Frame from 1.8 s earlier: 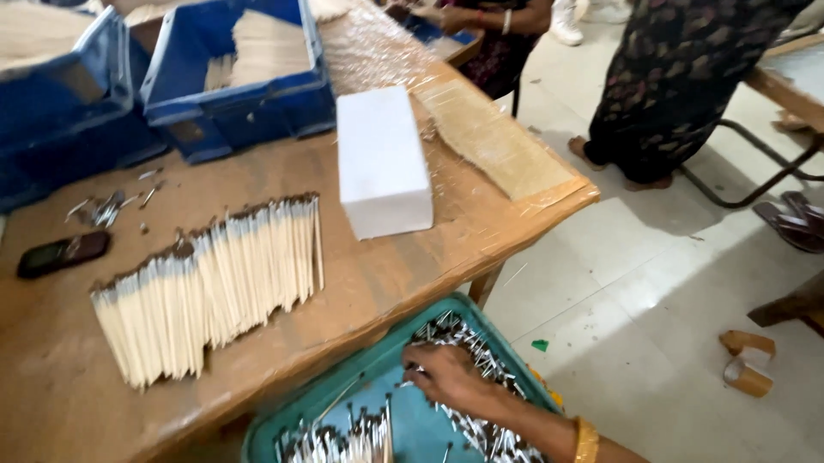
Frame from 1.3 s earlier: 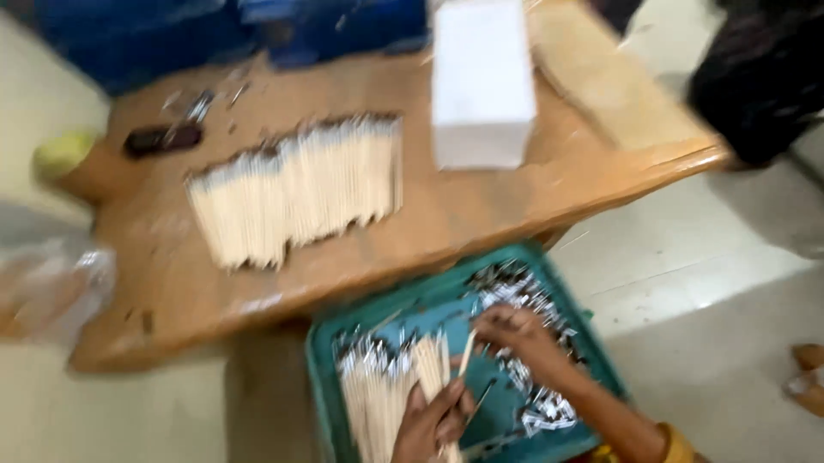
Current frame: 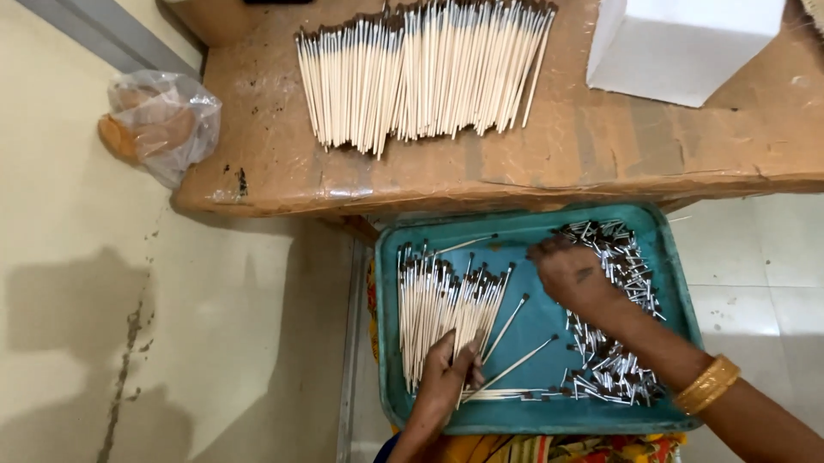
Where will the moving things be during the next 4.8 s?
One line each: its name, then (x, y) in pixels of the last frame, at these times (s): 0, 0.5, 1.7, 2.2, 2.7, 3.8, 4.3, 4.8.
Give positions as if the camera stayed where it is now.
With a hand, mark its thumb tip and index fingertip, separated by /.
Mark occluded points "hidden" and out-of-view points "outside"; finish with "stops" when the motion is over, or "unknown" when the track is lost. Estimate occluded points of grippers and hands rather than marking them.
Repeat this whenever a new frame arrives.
small bunch of wooden brush handles: (467, 331) (506, 344) hidden hidden hidden (493, 337) (506, 326) (478, 325)
thin wooden paintbrush: hidden hidden hidden hidden hidden (534, 311) (538, 318) (519, 321)
left hand: (474, 345)/(479, 344) (529, 337)/(539, 329) unknown
right hand: (548, 271)/(539, 257) (576, 279)/(572, 277) (576, 267)/(578, 254) (595, 281)/(589, 284) (573, 293)/(569, 301) (565, 272)/(560, 271) (555, 297)/(557, 303) (574, 246)/(571, 239)

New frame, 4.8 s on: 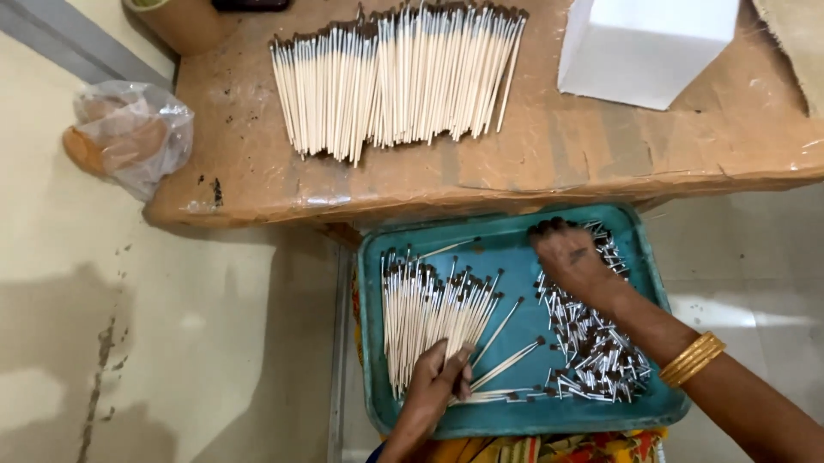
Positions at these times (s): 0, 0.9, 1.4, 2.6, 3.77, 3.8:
small bunch of wooden brush handles: (456, 337) (480, 346) (473, 331) (489, 330) (487, 337) (487, 337)
thin wooden paintbrush: hidden (516, 333) (496, 326) hidden hidden hidden
left hand: (467, 352)/(475, 355) (503, 339)/(514, 330) (469, 347)/(473, 327) (498, 339)/(503, 328) (512, 333)/(522, 325) (512, 334)/(522, 326)
right hand: (550, 253)/(547, 246) (557, 282)/(552, 284) (519, 283)/(523, 292) (527, 290)/(527, 295) (564, 277)/(560, 278) (562, 279)/(560, 282)

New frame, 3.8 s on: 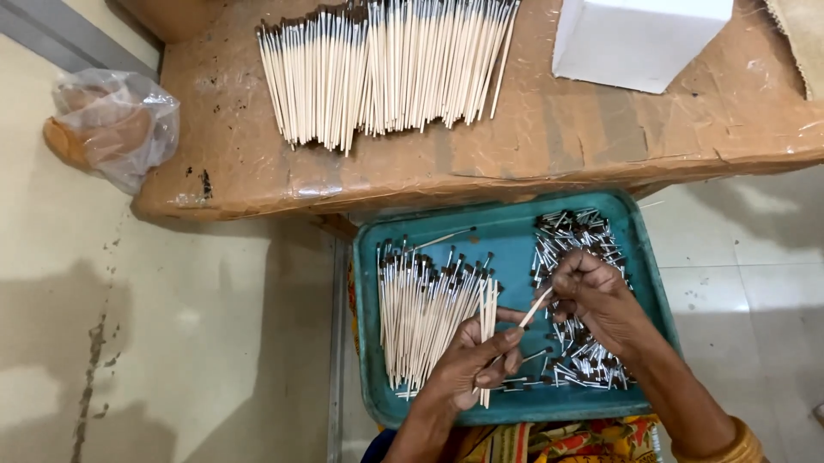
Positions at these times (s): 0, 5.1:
right hand: (564, 274)/(561, 277) (562, 291)/(562, 268)

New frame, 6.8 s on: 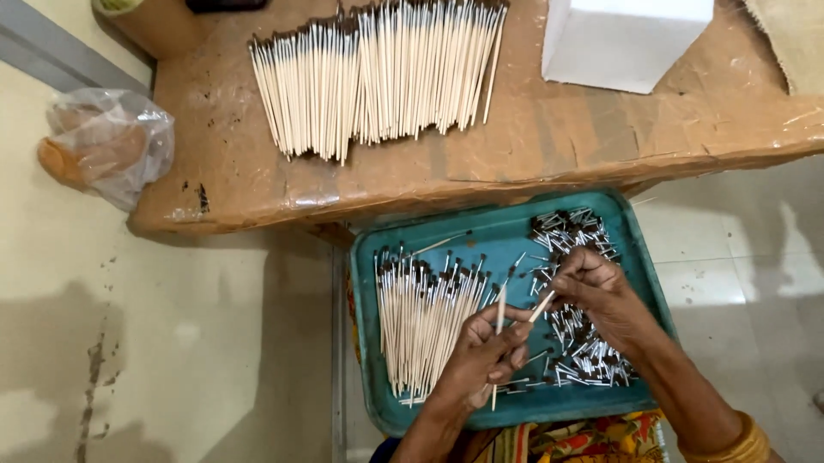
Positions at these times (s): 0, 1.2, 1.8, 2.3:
left hand: (522, 329)/(529, 323) (483, 332)/(488, 329) (505, 354)/(511, 335) (504, 397)/(501, 361)
right hand: (560, 279)/(563, 284) (520, 280)/(522, 285) (544, 288)/(539, 269) (552, 387)/(542, 375)

